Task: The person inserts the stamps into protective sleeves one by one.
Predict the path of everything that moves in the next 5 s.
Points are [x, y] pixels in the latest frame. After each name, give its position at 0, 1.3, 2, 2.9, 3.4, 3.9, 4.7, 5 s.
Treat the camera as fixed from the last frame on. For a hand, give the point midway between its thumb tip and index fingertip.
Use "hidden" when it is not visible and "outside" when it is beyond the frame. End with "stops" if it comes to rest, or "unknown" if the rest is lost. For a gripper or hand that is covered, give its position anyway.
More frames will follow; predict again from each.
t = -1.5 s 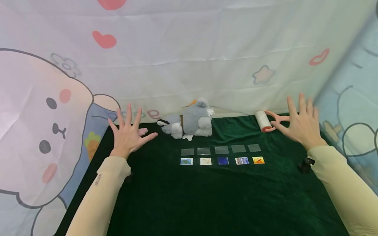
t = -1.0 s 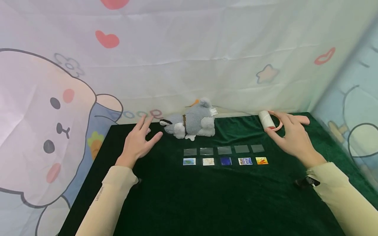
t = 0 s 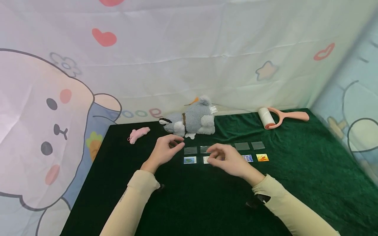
light blue picture stamp: [190, 160] [190, 160] [190, 160] [191, 160] [193, 161] [202, 159] [210, 156] [212, 155]
left hand: [182, 141] [188, 145] stops
right hand: [205, 154] [189, 156] [190, 156] [192, 157] [195, 157] [202, 154] [210, 151] [211, 149]

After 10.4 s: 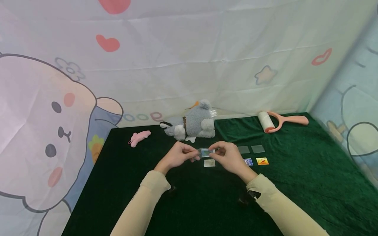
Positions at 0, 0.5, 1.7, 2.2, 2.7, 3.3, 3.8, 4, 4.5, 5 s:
light blue picture stamp: [206, 153] [204, 154] [204, 154] [203, 153] [203, 154] [201, 156] [202, 156] [203, 157] [203, 160] [200, 158]

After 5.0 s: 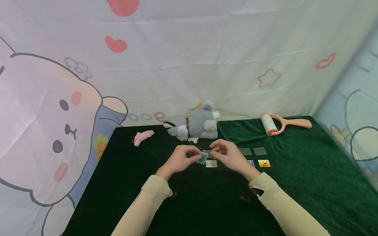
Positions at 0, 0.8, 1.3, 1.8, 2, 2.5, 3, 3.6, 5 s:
light blue picture stamp: [202, 158] [196, 158] [195, 158] [195, 159] [195, 159] [195, 159] stops
clear plastic sleeve: [202, 158] [196, 158] [195, 158] [195, 159] [195, 159] [195, 159] stops
left hand: [199, 154] [192, 154] [190, 155] [190, 155] [190, 155] [191, 155] [192, 154] [196, 146] [203, 145]
right hand: [208, 148] [211, 147] [211, 148] [212, 149] [211, 150] [211, 149] [211, 150] [211, 153] [210, 158]

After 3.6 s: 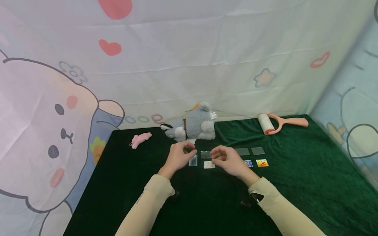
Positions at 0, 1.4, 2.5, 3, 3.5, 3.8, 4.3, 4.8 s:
white stamp: [209, 165] [209, 165] [209, 167] [208, 167] [207, 168] [208, 168] [211, 164] [213, 158]
left hand: [194, 147] [201, 146] [204, 149] [205, 151] [204, 151] [204, 150] stops
right hand: [209, 154] [208, 159] [208, 162] [208, 163] [207, 163] [208, 162] [210, 160] [213, 156]

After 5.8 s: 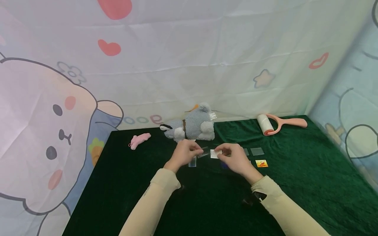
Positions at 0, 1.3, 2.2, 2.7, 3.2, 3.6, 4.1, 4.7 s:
white stamp: [215, 154] [216, 151] [215, 148] stops

